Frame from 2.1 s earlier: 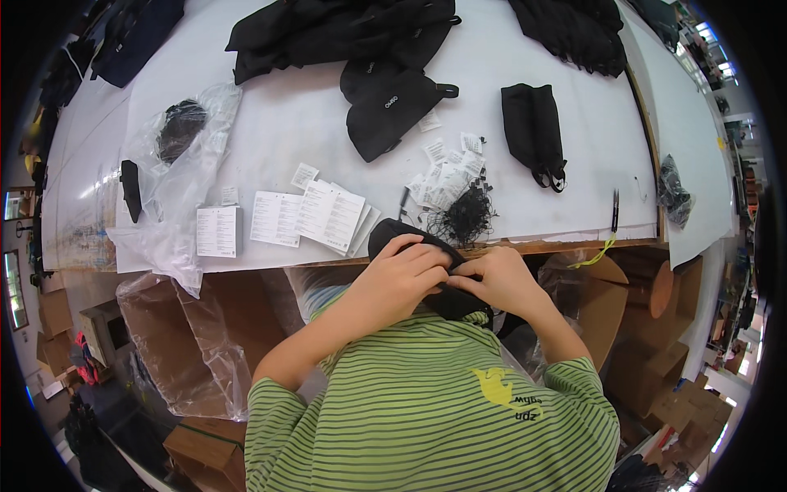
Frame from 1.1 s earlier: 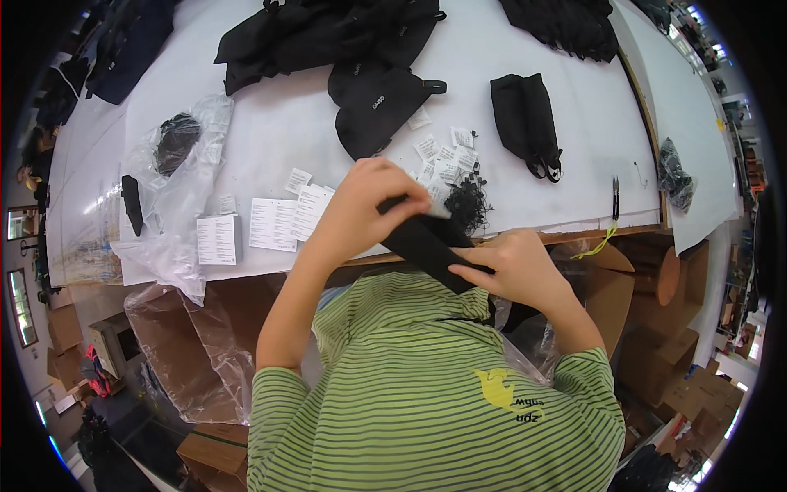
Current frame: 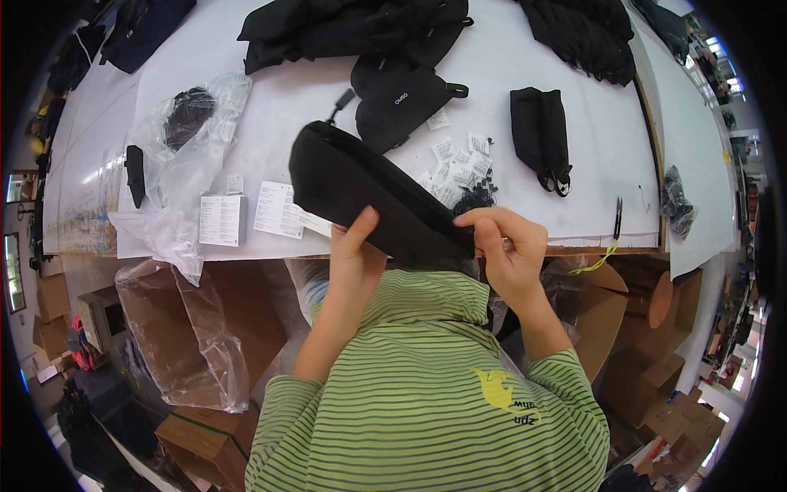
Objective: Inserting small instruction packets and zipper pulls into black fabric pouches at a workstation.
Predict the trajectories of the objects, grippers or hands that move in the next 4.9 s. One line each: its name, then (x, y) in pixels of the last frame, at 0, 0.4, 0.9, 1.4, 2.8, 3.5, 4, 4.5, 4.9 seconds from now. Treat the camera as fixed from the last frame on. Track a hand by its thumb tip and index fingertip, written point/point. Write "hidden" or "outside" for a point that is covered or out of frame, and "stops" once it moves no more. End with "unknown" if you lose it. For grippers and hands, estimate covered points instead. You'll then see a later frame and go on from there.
black fabric zipper pouch: (379, 199) (367, 201) (423, 234) (364, 205) (361, 204) (359, 202) (359, 202) (358, 204) (352, 211)
left hand: (374, 214)/(365, 183) (358, 216)/(350, 189) (423, 235)/(423, 215) (338, 187)/(356, 180) (347, 186)/(363, 179) (344, 188)/(360, 182) (352, 191)/(355, 177) (336, 192)/(359, 185) (329, 192)/(360, 192)
right hand: (452, 240)/(454, 233) (469, 220)/(464, 206) (458, 166)/(463, 154) (409, 273)/(412, 260) (398, 254)/(402, 249) (404, 262)/(406, 253) (405, 250)/(409, 238) (398, 262)/(403, 248) (382, 291)/(387, 276)

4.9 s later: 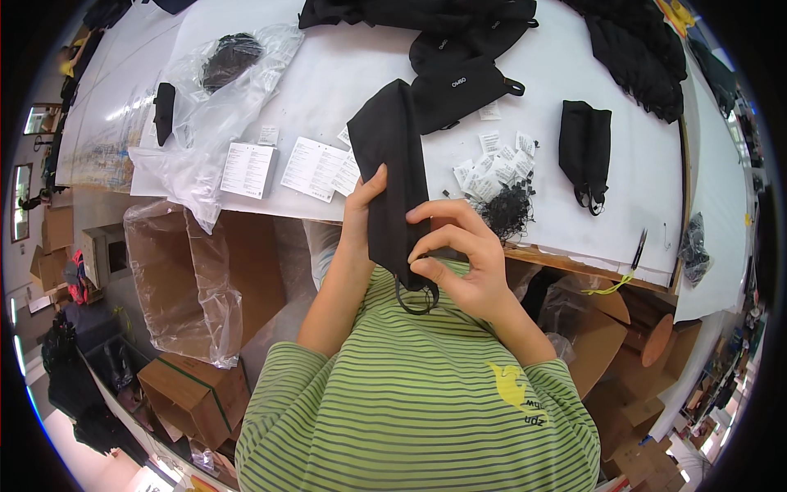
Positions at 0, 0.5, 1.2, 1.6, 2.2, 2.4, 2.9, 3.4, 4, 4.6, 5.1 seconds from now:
black fabric zipper pouch: (393, 182) (392, 155) (444, 165) (442, 178) (638, 157) (608, 156) (616, 159) stops
folded instruction tag: hidden hidden hidden (360, 171) (360, 171) (360, 171) (347, 178) (343, 186) (343, 183) (343, 179) (377, 185)
black string tag fastener: hidden hidden hidden hidden hidden hidden hidden (529, 183) (545, 177) (571, 204) (555, 205)
left hand: (371, 160)/(402, 165) (366, 149)/(388, 141) (398, 177)/(376, 137) (401, 187)/(391, 172) (375, 185)/(349, 148) (375, 184)/(342, 148) (349, 181)/(330, 173) (338, 182)/(315, 187) (339, 182)/(326, 176) (335, 176)/(324, 172) (398, 194)/(373, 163)
right hand: (413, 270)/(420, 256) (459, 227)/(476, 198) (485, 207)/(492, 184) (490, 205)/(493, 182) (639, 188)/(638, 187) (609, 178)/(611, 180) (527, 178)/(533, 172) (528, 176)/(536, 178) (561, 168)/(561, 168) (592, 216)/(594, 216) (531, 189)/(539, 188)

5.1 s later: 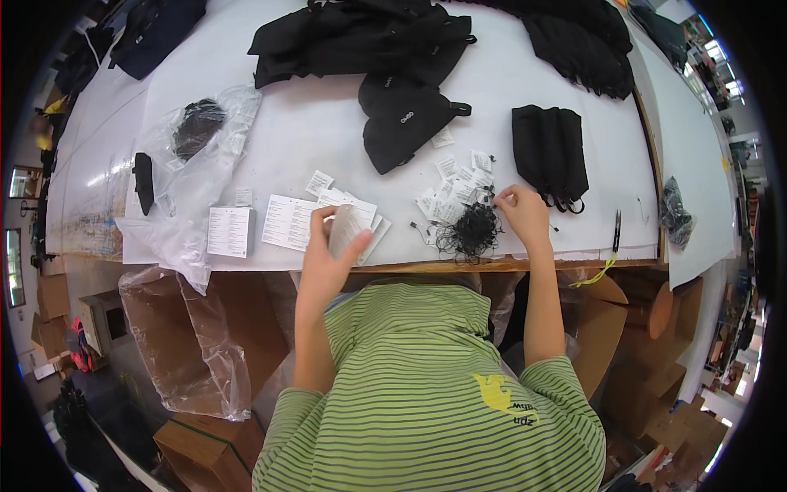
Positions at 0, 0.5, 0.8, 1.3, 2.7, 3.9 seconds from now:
black fabric zipper pouch: (406, 127) (406, 127) (406, 127) (406, 127) (406, 127) (393, 196)
folded instruction tag: (346, 230) (370, 234) (382, 234) (390, 247) (459, 224) (414, 252)
black string tag fastener: (523, 210) (522, 211) (500, 202) (417, 234) (470, 205) (406, 244)
left hand: (367, 235)/(340, 210) (402, 251)/(369, 210) (405, 243)/(382, 214) (404, 241)/(400, 235) (462, 186)/(461, 186) (377, 237)/(375, 234)
right hand: (497, 200)/(504, 197) (502, 201)/(510, 201) (497, 207)/(500, 206) (420, 243)/(423, 238) (468, 224)/(464, 230) (434, 247)/(432, 237)

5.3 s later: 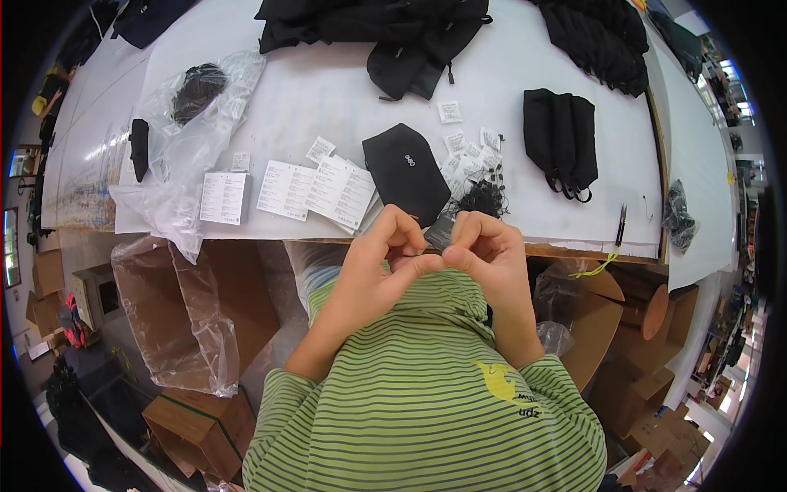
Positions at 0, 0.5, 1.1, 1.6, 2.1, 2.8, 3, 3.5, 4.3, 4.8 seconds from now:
black fabric zipper pouch: (407, 173) (415, 191) (433, 192) (428, 208) (432, 196) (409, 266) (416, 285) (418, 284) (420, 280) (436, 259)
folded instruction tag: (441, 230) (463, 247) (484, 265) (460, 270) (475, 235) (548, 190) (558, 193) (474, 218) (461, 220) (495, 216)
left hand: (437, 257)/(418, 246) (470, 312)/(461, 301) (429, 228)/(438, 197) (410, 226)/(418, 210) (413, 221)/(409, 206) (392, 290)/(396, 266) (407, 299)/(412, 279) (415, 294)/(414, 286) (415, 293)/(411, 279) (406, 278)/(403, 267)
right hand: (440, 252)/(455, 255) (416, 220)/(432, 205) (491, 207)/(495, 204) (475, 226)/(481, 219) (464, 236)/(461, 216) (537, 193)/(539, 186) (555, 187)/(549, 185) (490, 206)/(465, 221) (472, 211)/(457, 224) (494, 218)/(508, 232)

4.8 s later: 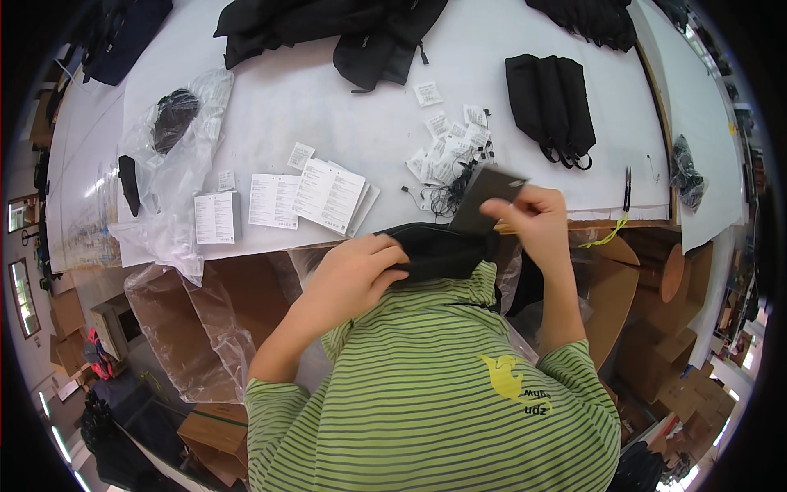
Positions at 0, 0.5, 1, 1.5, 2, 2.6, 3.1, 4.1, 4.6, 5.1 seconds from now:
black fabric zipper pouch: (430, 252) (430, 265) (444, 239) (403, 173) (377, 181) (408, 210) (345, 187) (340, 189) (367, 167) (394, 172)
left hand: (402, 275)/(397, 264) (422, 232)/(414, 220) (414, 157)/(403, 149) (361, 198)/(331, 158) (382, 190)/(370, 169) (421, 217)/(412, 186) (345, 172)/(358, 162) (339, 171)/(351, 162) (345, 178)/(364, 158) (351, 186)/(331, 168)
right hand: (486, 203)/(504, 215) (453, 287)/(464, 266) (477, 265)/(485, 252) (443, 219)/(455, 203) (435, 186)/(439, 143) (457, 161)/(456, 143) (413, 259)/(416, 251) (413, 250)/(414, 243) (416, 211)/(418, 182) (464, 173)/(470, 156)

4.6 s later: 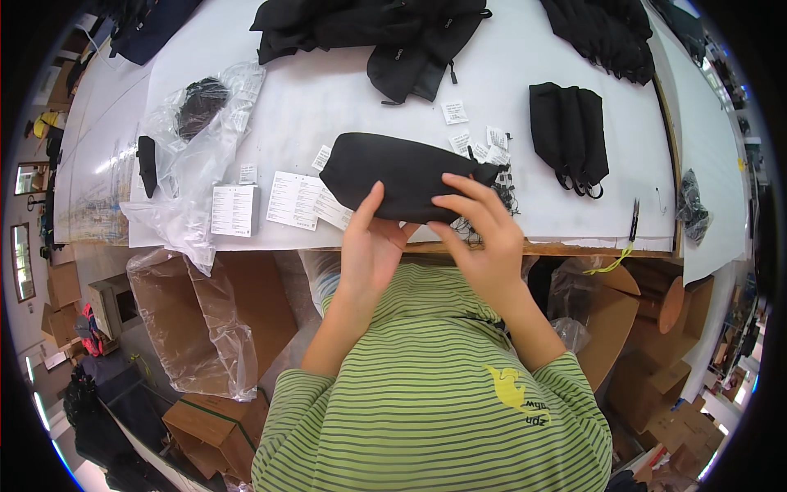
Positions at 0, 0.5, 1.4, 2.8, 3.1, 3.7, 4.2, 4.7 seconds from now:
black fabric zipper pouch: (400, 177) (424, 184) (611, 146) stops
folded instruction tag: (333, 208) (333, 208) (333, 208) (338, 206) (345, 203) (429, 219) (425, 225) (422, 226)
black string tag fastener: hidden hidden hidden (559, 184) (552, 183) (507, 169) (449, 205) (442, 209)
left hand: (371, 185)/(391, 168) (377, 194)/(359, 174) (353, 213)/(321, 178) (340, 207)/(327, 185) (362, 217)/(344, 188) (434, 227)/(428, 207) (427, 226)/(416, 222) (422, 228)/(414, 223)
right hand: (438, 224)/(443, 196) (485, 192)/(491, 176) (619, 165)/(622, 170) (568, 192)/(574, 192) (565, 197)/(572, 195) (506, 174)/(508, 179) (450, 215)/(456, 208) (442, 216)/(450, 209)

